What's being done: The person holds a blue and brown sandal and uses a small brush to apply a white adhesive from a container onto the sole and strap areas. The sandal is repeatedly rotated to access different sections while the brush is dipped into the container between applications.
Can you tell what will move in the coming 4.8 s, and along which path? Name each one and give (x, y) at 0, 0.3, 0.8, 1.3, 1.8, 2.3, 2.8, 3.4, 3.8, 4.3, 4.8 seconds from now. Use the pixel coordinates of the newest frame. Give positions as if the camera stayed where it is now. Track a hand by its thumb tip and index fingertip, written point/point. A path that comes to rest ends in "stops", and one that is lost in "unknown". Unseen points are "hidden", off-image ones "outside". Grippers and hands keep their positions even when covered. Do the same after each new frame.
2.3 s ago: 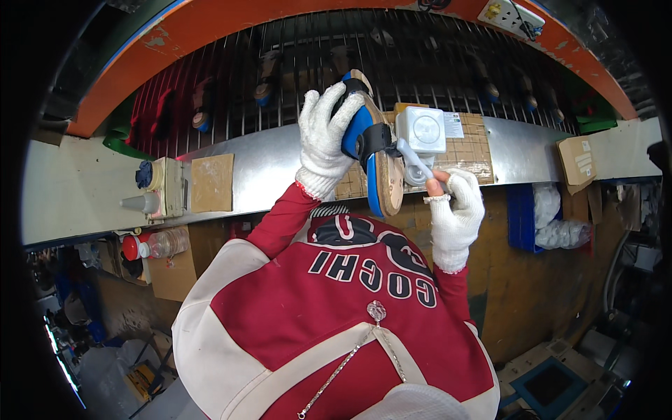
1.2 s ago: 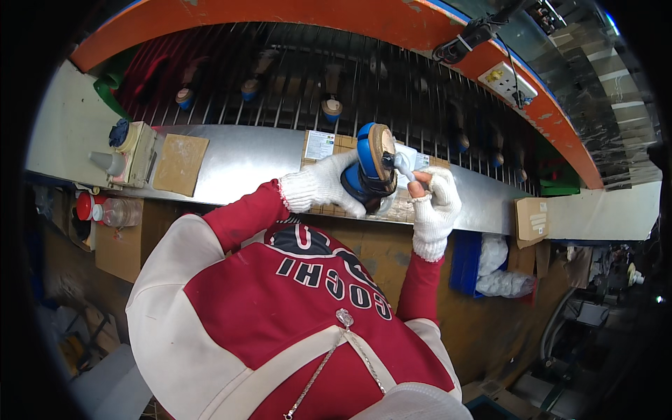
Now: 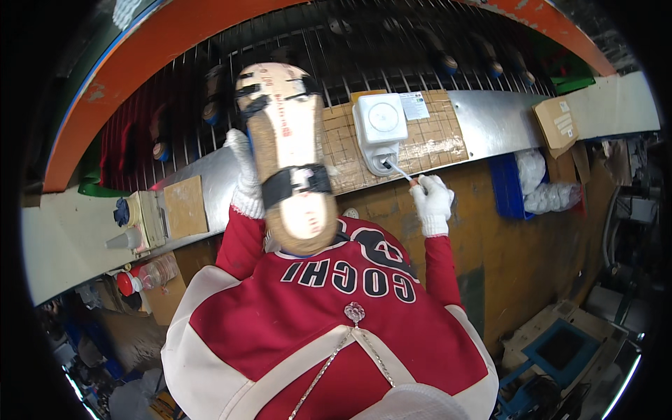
blue and brown sandal with black straps: (288, 157) (271, 161) (315, 158) (335, 162) (310, 163) (307, 166) (317, 170) (314, 161) (312, 157) (315, 146) (315, 144)
small white brush: (400, 171) (395, 167) (398, 164) (373, 129) (340, 96) (354, 118) (365, 138) (360, 160) (351, 130) (357, 147) (357, 157)
left hand: (221, 136)/(294, 110) (230, 135)/(301, 127) (281, 132)/(313, 125) (326, 156)/(332, 134) (311, 168)/(308, 141) (302, 157)/(309, 134) (306, 149)/(317, 133) (289, 139)/(307, 130) (296, 138)/(306, 128) (303, 126)/(301, 118) (311, 119)/(305, 110)
right hand: (413, 185)/(417, 184) (405, 183)/(408, 181) (410, 174)/(412, 172) (391, 155)/(399, 140) (368, 118)/(374, 105) (375, 133)/(381, 117) (388, 152)/(392, 138) (379, 175)/(384, 166) (373, 154)/(382, 142) (379, 160)/(387, 150) (383, 165)/(387, 153)

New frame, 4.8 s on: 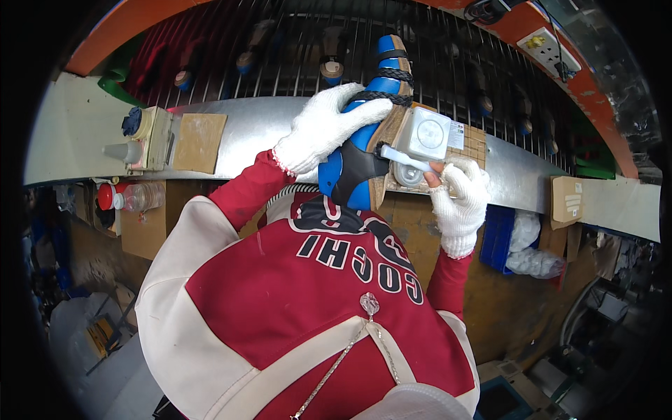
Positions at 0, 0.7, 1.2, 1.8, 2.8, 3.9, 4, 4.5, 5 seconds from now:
blue and brown sandal with black straps: (371, 131) (379, 132) (366, 142) (338, 132) (345, 149) (335, 129) (341, 132) (341, 106) (369, 75)
small white brush: (404, 160) (411, 161) (412, 154) (390, 182) (398, 164) (377, 134) (404, 107) (433, 125) (450, 110)
left hand: (381, 107)/(371, 96) (392, 108)/(382, 97) (373, 109)/(373, 102) (349, 113)/(339, 98) (346, 107)/(369, 119) (323, 95)/(351, 109) (325, 101)/(354, 111) (309, 75)/(341, 80) (343, 86)/(336, 78)
right hand: (425, 177)/(433, 168) (431, 178)/(440, 166) (423, 177)/(428, 170) (409, 199)/(416, 192) (405, 177)/(411, 166) (400, 155)/(407, 149) (423, 132)/(432, 130) (422, 140)/(405, 144) (403, 115)/(412, 110)

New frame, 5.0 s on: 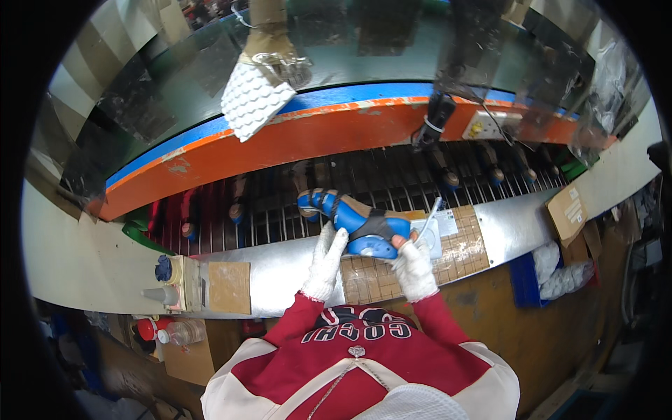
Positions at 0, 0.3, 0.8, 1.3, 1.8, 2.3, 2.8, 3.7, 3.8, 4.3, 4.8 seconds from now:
blue and brown sandal with black straps: (357, 220) (396, 184) (368, 178) stops
blue and brown sandal with black straps: hidden hidden hidden hidden (417, 203) (337, 272) (251, 268) (380, 281) (386, 277) (399, 282) (399, 278)
small white brush: (430, 216) (435, 169) (438, 172) (441, 174) (444, 177) (429, 280) (425, 273) (443, 269) (447, 270) (429, 256) (438, 250)
left hand: (340, 231)/(332, 220) (309, 246)/(311, 237) (274, 240)/(278, 236) (292, 222)/(294, 221) (354, 227)/(369, 229) (327, 287)/(347, 261) (279, 295)/(234, 258) (380, 270)/(367, 253) (386, 267)/(374, 251) (395, 284)/(390, 275) (391, 277)/(393, 272)
right hand: (394, 238)/(401, 229) (408, 177)/(413, 173) (402, 186)/(405, 183) (444, 184)/(449, 182) (436, 196)/(436, 196) (437, 290)/(439, 289) (435, 285)/(437, 283) (460, 284)/(464, 281) (467, 285)/(473, 281) (437, 280)/(443, 271) (456, 264)/(463, 255)

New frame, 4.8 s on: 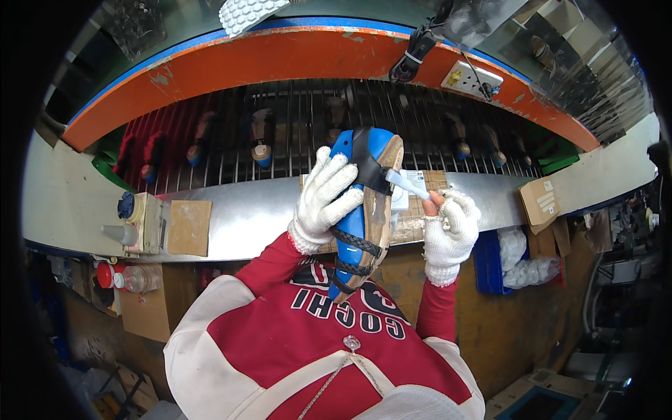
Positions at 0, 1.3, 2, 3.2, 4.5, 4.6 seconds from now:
blue and brown sandal with black straps: (365, 208) (371, 206) (352, 199) (321, 178) (318, 191) (318, 191)
small white brush: (408, 187) (417, 197) (389, 217) (368, 217) stops
left hand: (356, 210)/(359, 195) (359, 201)/(375, 197) (347, 197)/(350, 179) (321, 176)/(312, 162) (316, 181)/(303, 157) (318, 183)/(305, 158)
right hand: (426, 204)/(434, 195) (440, 220)/(449, 209) (408, 234)/(417, 223) (384, 236)/(388, 230) (374, 244)/(376, 238) (375, 243)/(377, 237)

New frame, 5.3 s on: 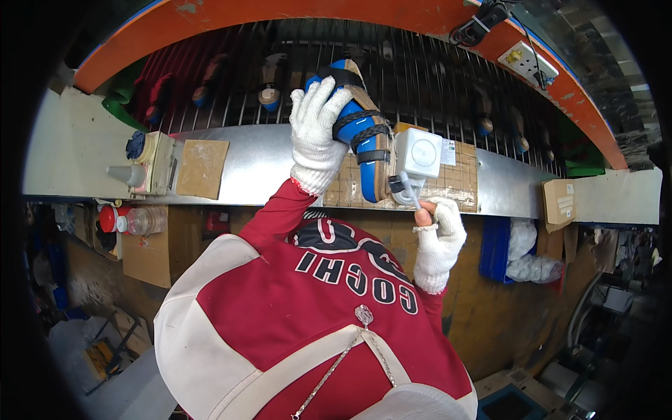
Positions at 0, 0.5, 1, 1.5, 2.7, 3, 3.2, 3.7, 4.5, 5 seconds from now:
blue and brown sandal with black straps: (362, 131) (365, 133) (373, 144) (370, 154) (316, 151) (315, 152) (320, 154) (377, 165) (371, 164) (374, 159)
small white brush: (407, 190) (411, 172) (408, 158) (396, 145) (418, 200) (412, 196) (411, 202) (431, 163) (414, 145) (407, 167)
left hand: (353, 124)/(350, 93) (354, 127)/(353, 93) (369, 157)/(360, 121) (371, 206)/(378, 155) (259, 114)/(321, 104) (286, 125)/(316, 115) (286, 124)/(322, 122) (355, 134)/(364, 140) (365, 138)/(375, 137) (362, 119)/(381, 135)
right hand: (415, 209)/(418, 203) (418, 193)/(424, 186) (415, 178)/(423, 168) (405, 160)/(411, 151) (425, 216)/(429, 217) (420, 212)/(425, 212) (423, 213)/(421, 215) (443, 191)/(453, 185) (431, 166)/(438, 155) (422, 187)/(430, 176)

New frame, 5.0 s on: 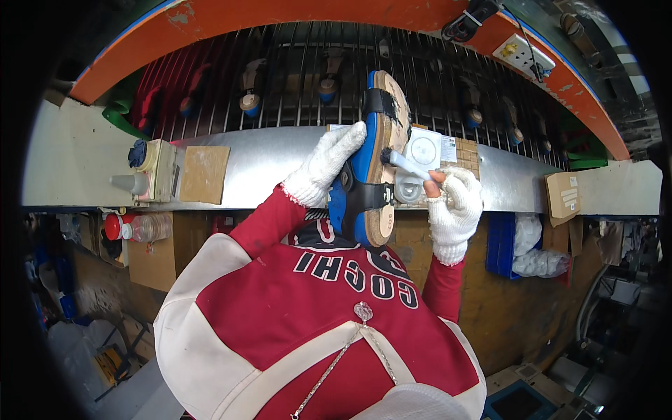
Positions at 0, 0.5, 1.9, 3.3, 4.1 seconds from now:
blue and brown sandal with black straps: (374, 160) (368, 151) (332, 150) (371, 208) (394, 227)
small white brush: (407, 166) (400, 196) (380, 171) (384, 182) (410, 189)
left hand: (360, 120)/(380, 135) (348, 110)/(374, 120) (318, 115)/(328, 116) (384, 179)/(415, 212) (410, 192)/(437, 237)
right hand: (423, 186)/(430, 174) (415, 210)/(425, 199) (401, 189)/(408, 178) (404, 182)/(406, 167) (434, 189)/(438, 173)

